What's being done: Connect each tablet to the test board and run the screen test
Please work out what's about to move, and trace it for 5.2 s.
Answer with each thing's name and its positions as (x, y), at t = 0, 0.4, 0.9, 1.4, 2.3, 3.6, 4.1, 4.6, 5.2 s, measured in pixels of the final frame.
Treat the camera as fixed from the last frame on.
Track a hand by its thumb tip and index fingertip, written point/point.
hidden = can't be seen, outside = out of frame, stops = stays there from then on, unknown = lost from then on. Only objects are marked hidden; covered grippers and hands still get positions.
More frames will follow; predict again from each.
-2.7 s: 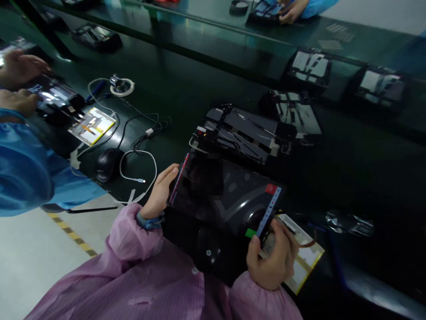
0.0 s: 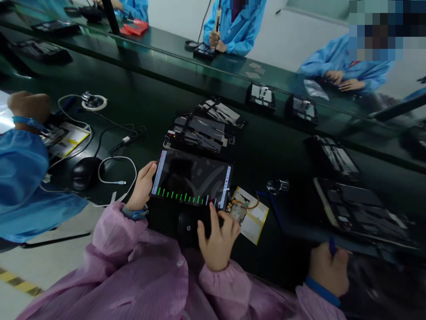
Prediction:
right hand: (202, 219)/(211, 203) (177, 217)/(186, 200) (194, 219)/(207, 204) (185, 219)/(194, 203) (191, 218)/(201, 203) (185, 219)/(195, 202) (197, 220)/(210, 206) (196, 218)/(208, 204) (187, 220)/(195, 205)

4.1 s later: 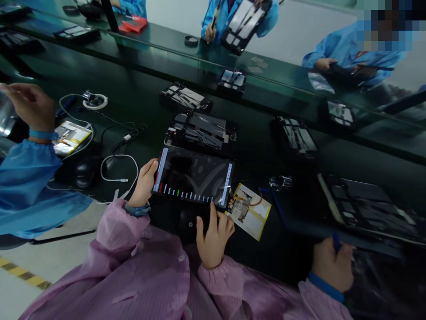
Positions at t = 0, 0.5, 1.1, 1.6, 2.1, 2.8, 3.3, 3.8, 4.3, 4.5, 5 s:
right hand: (199, 217)/(212, 202) (198, 215)/(210, 200) (189, 216)/(196, 201) (190, 212)/(198, 197) (197, 213)/(206, 199) (197, 213)/(206, 200) (206, 213)/(213, 199) stops

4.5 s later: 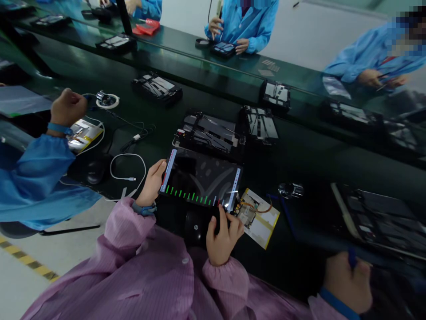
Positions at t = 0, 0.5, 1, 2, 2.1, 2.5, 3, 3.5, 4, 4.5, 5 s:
white USB cable: (123, 155) (123, 155) (123, 155) (123, 155) (123, 155) (123, 155) (123, 155) (123, 155) (123, 155) (134, 163) (147, 200)
left hand: (167, 162)/(171, 163) (166, 162)/(169, 163) (166, 162)/(169, 164) (166, 163)/(169, 163) (166, 162)/(168, 162) (166, 162)/(170, 163) (166, 161)/(170, 163) (166, 157)/(170, 165) (160, 170)/(159, 171) (170, 157)/(170, 166) (172, 157)/(172, 164)
right hand: (215, 218)/(220, 205) (215, 217)/(220, 205) (210, 217)/(215, 205) (203, 217)/(207, 203) (198, 217)/(205, 201) (215, 224)/(219, 209) (160, 232)/(150, 224) (157, 217)/(149, 205) unknown

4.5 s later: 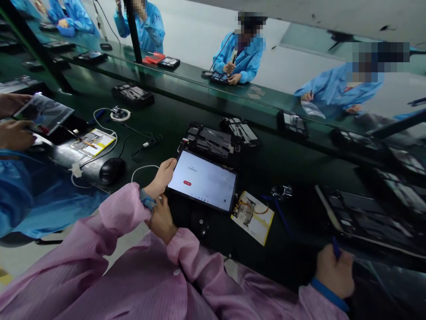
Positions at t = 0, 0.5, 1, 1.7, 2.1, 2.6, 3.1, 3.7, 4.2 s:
white USB cable: (142, 167) (149, 206) (191, 220) (189, 210) (189, 211) (188, 210) (199, 209) (200, 202) (198, 203)
right hand: (225, 230)/(226, 211) (161, 217)/(155, 219) (248, 232)/(248, 216) (221, 215)/(214, 214) (223, 216)/(215, 211) (219, 214)/(214, 201) (255, 225)/(245, 222) (301, 227)/(290, 219) (231, 213)/(231, 206)

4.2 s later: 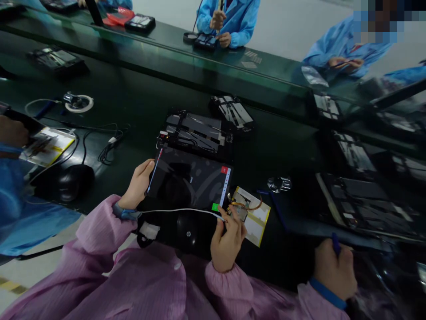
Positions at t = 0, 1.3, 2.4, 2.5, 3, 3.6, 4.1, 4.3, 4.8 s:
white USB cable: (182, 210) (162, 206) stops
right hand: (221, 219)/(221, 211) (207, 221)/(207, 212) (204, 218)/(203, 214) (206, 218)/(204, 214) (211, 217)/(209, 212) stops

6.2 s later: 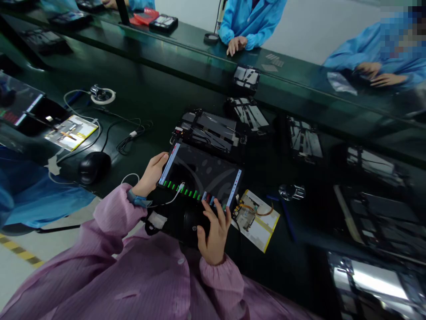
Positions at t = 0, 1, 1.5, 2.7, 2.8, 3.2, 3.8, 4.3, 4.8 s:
right hand: (200, 224)/(201, 215) (207, 218)/(210, 209) (212, 218)/(213, 211) (221, 221)/(217, 216) stops

